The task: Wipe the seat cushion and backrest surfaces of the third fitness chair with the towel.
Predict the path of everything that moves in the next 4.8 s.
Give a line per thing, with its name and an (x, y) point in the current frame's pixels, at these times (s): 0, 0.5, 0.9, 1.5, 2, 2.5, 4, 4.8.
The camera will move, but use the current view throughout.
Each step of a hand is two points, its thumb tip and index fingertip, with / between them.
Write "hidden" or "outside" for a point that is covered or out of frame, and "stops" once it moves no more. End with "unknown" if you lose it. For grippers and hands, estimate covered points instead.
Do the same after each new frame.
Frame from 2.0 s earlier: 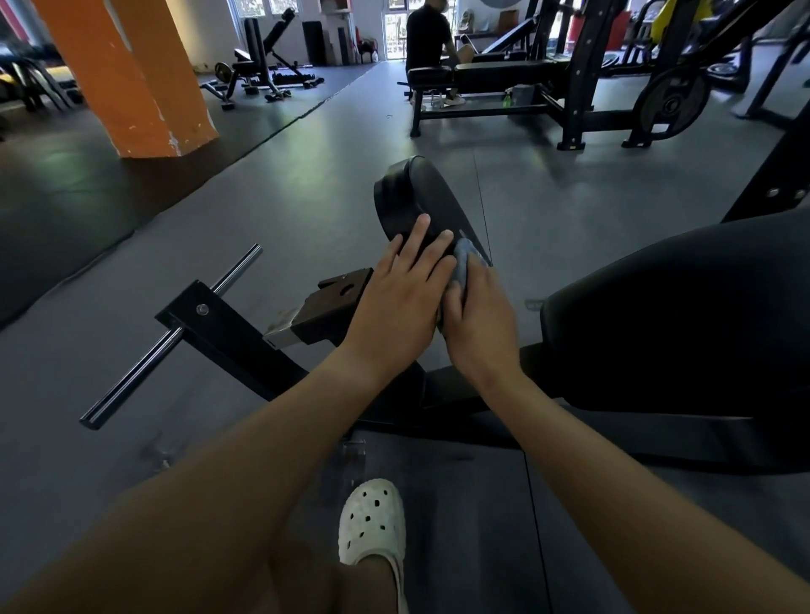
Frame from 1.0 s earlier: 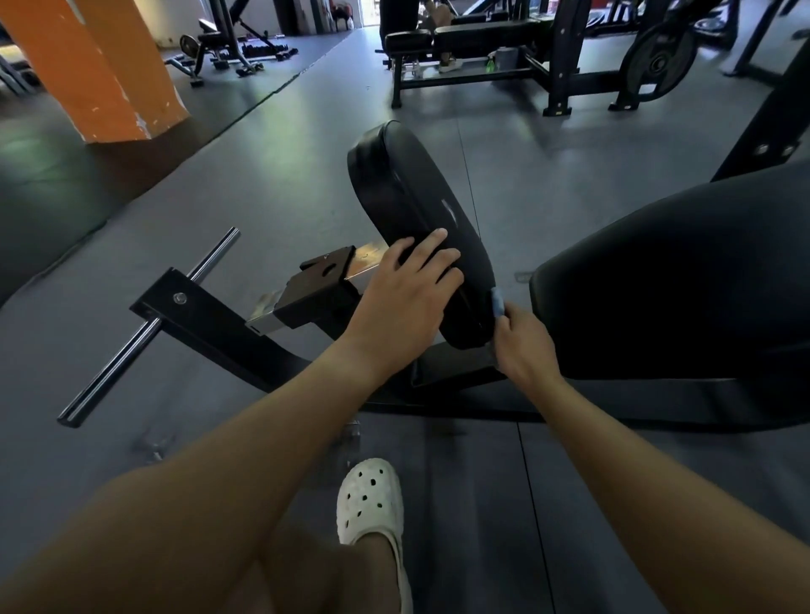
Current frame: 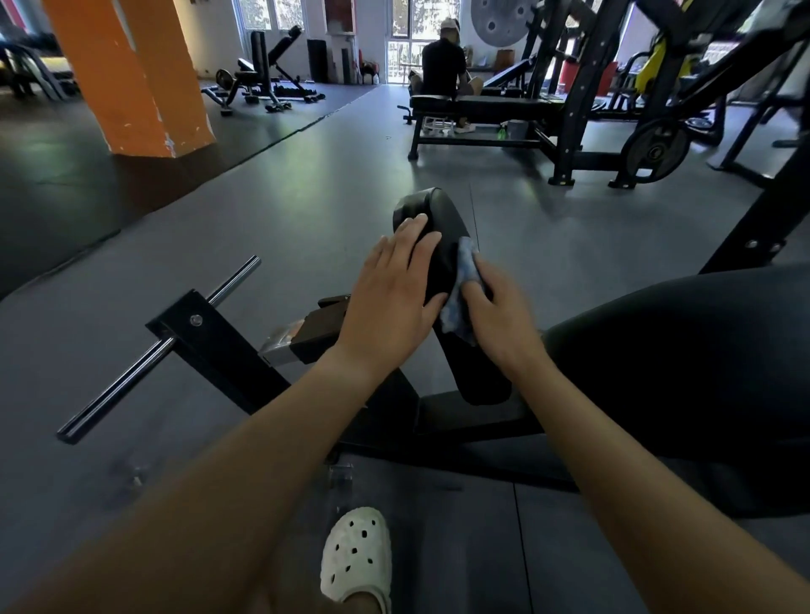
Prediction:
small blue towel: (461, 289) (442, 255) (458, 336) (473, 325) (479, 357) (465, 293) (440, 236) (433, 209)
left hand: (439, 293)/(429, 235) (421, 279)/(423, 232) (409, 296)/(421, 228) (407, 294)/(419, 231) (406, 290)/(419, 234) (409, 294)/(419, 236) (371, 245)/(412, 197) (392, 221)/(425, 184)
right hand: (468, 273)/(455, 272) (441, 283)/(443, 238) (460, 351)/(467, 328) (461, 333)/(477, 329) (475, 356)/(496, 361) (461, 296)/(462, 294) (420, 251)/(457, 231) (423, 204)/(451, 201)

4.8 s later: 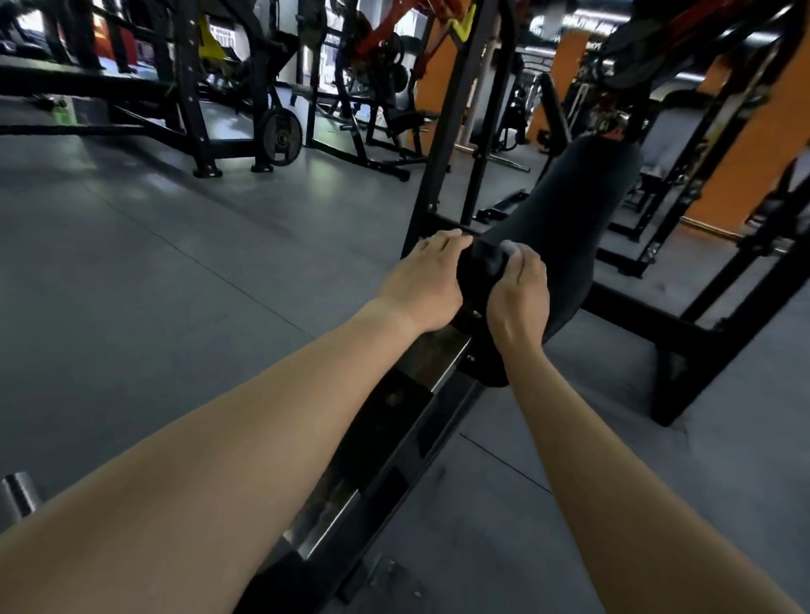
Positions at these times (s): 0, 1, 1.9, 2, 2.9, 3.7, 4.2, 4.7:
small blue towel: (508, 252) (475, 245) (473, 247) (495, 261) (439, 229) (431, 244) (441, 248) hidden
left hand: (447, 277)/(465, 231) (439, 285)/(464, 229) (427, 263)/(443, 231) (428, 262)/(442, 232) (422, 253)/(435, 239) (414, 263)/(425, 250) (412, 267)/(434, 254) (410, 258)/(438, 253)
right hand: (523, 251)/(510, 241) (466, 278)/(482, 239) (475, 245)/(486, 239) (505, 246)/(506, 252) (418, 242)/(454, 222) (434, 221)/(445, 236) (443, 225)/(456, 255) (464, 234)/(474, 256)

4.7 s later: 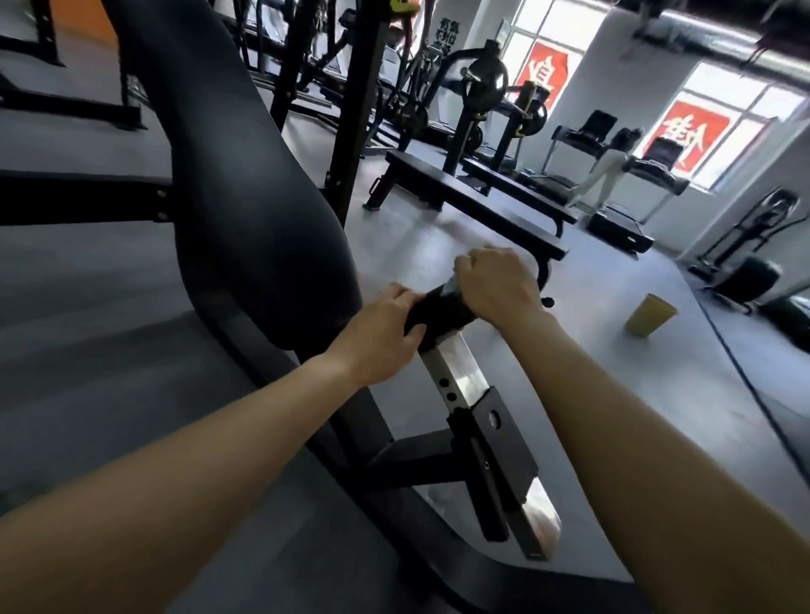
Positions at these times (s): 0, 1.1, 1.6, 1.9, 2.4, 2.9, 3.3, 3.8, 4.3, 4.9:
small blue towel: hidden (465, 292) (411, 312) (449, 287) (412, 309) (404, 316) (430, 294) (398, 312) (421, 300) (433, 292)
left hand: (423, 323)/(428, 295) (398, 325)/(396, 311) (389, 316)/(397, 309) (385, 321)/(394, 317) (379, 320)/(392, 317) (365, 329)/(382, 321) (373, 328)/(382, 320) (376, 326)/(374, 323) (375, 330)/(378, 322) (370, 332)/(373, 324)
right hand: (471, 264)/(470, 276) (471, 286)/(468, 273) (409, 296)/(427, 300) (443, 282)/(468, 286) (412, 288)/(426, 293) (405, 297)/(418, 294) (415, 298)/(444, 286) (399, 300)/(410, 303) (423, 324)/(425, 277) (413, 295)/(436, 277)

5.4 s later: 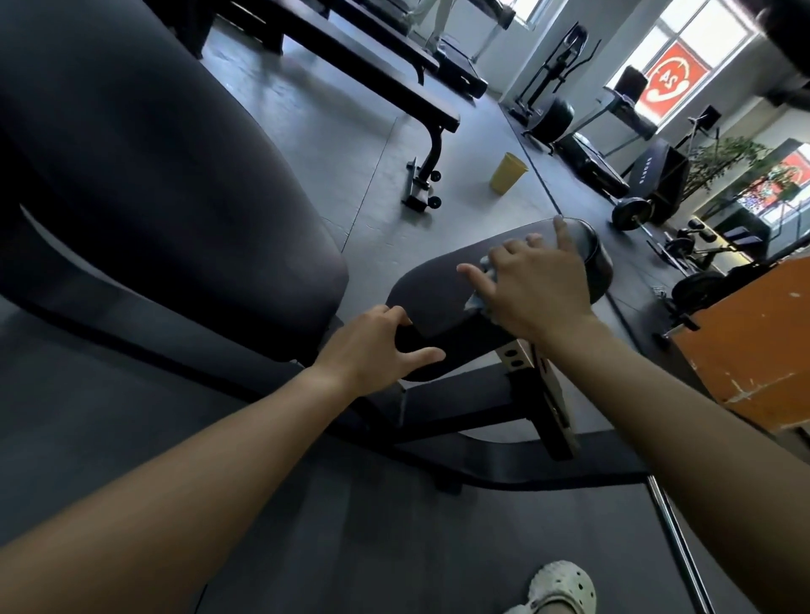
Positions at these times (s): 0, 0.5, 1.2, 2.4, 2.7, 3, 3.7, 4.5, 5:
small blue towel: (483, 284) (427, 315) (438, 301) (473, 312) (522, 297) (425, 338) (403, 337) (385, 321) (413, 329)
left hand: (441, 351)/(410, 318) (420, 363)/(393, 329) (423, 368)/(394, 332) (427, 375)/(416, 319) (425, 373)/(413, 322) (413, 376)/(404, 327) (382, 370)/(384, 328) (309, 349)/(311, 330) (305, 348)/(311, 324)
right hand: (464, 266)/(501, 271) (410, 299)/(424, 278) (436, 292)/(439, 272) (496, 333)/(483, 286) (531, 320)/(537, 268) (446, 363)/(431, 317) (422, 354)/(415, 325) (362, 353)/(363, 324) (407, 334)/(420, 314)

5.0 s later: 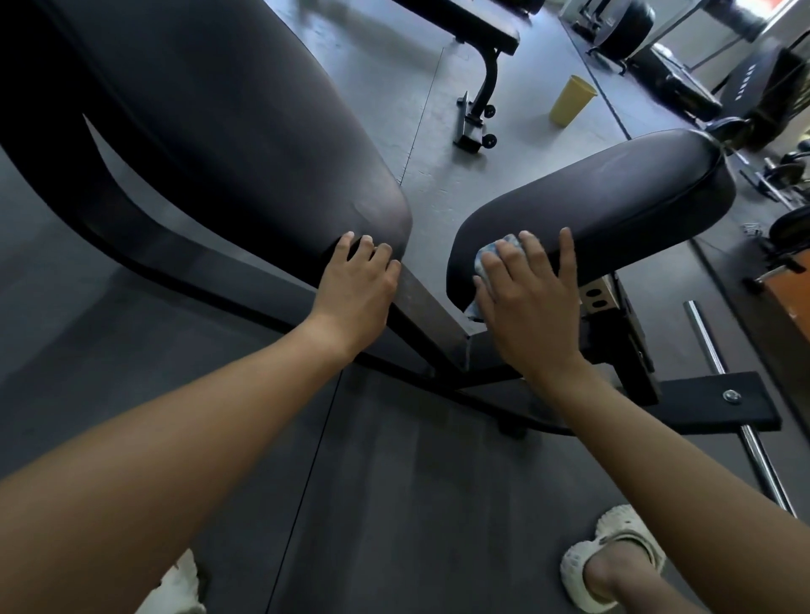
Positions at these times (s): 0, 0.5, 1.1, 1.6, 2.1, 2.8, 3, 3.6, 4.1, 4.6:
small blue towel: (490, 268) (548, 245) (497, 266) (401, 269) (344, 210) (357, 220) (383, 218) (389, 225) (395, 248) (366, 253)
left hand: (378, 292)/(382, 267) (376, 296)/(380, 271) (354, 290)/(358, 264) (343, 259)/(341, 210) (313, 247)/(307, 200) (314, 251)/(311, 213) (314, 251)/(315, 218) (315, 254)/(311, 223) stops
right hand: (484, 273)/(496, 253) (545, 256)/(561, 228) (527, 304)/(497, 257) (409, 261)/(401, 243) (349, 227)/(348, 189) (363, 234)/(361, 204) (387, 227)/(390, 203) (387, 236)/(397, 213) (394, 251)/(411, 240) (345, 273)/(371, 250)

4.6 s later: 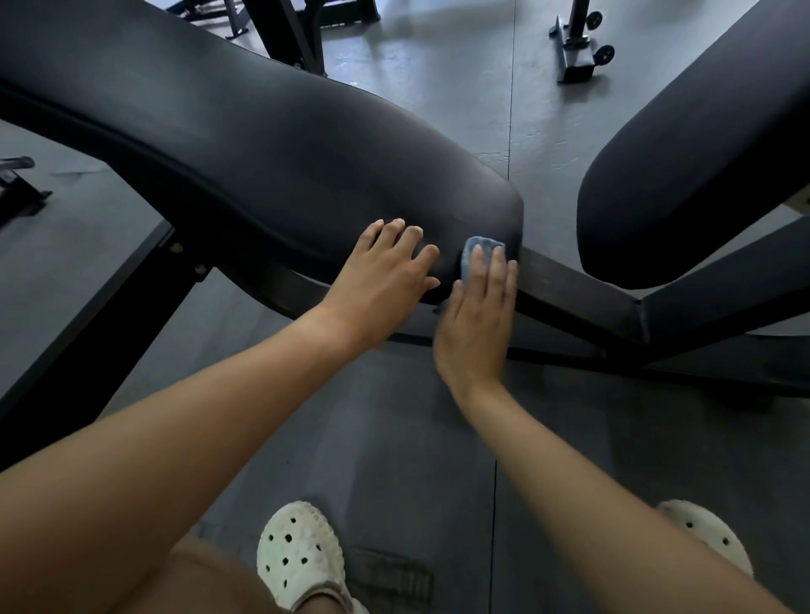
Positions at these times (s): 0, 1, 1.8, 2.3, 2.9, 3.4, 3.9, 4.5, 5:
small blue towel: (478, 258) (520, 273) (464, 265) (388, 240) (378, 232) (452, 247) (365, 226) (420, 229) (389, 257)
left hand: (429, 278)/(422, 251) (414, 281)/(412, 249) (385, 282)/(384, 244) (338, 273)/(330, 230) (330, 269)/(329, 228) (334, 266)/(330, 229) (334, 265)/(329, 230) (342, 272)/(331, 227) (269, 278)/(268, 224)
right hand: (463, 285)/(483, 253) (531, 281)/(531, 262) (463, 288)/(466, 274) (378, 282)/(386, 229) (385, 271)/(382, 222) (465, 267)/(456, 232) (375, 248)/(366, 208) (404, 252)/(421, 216) (393, 266)/(403, 228)

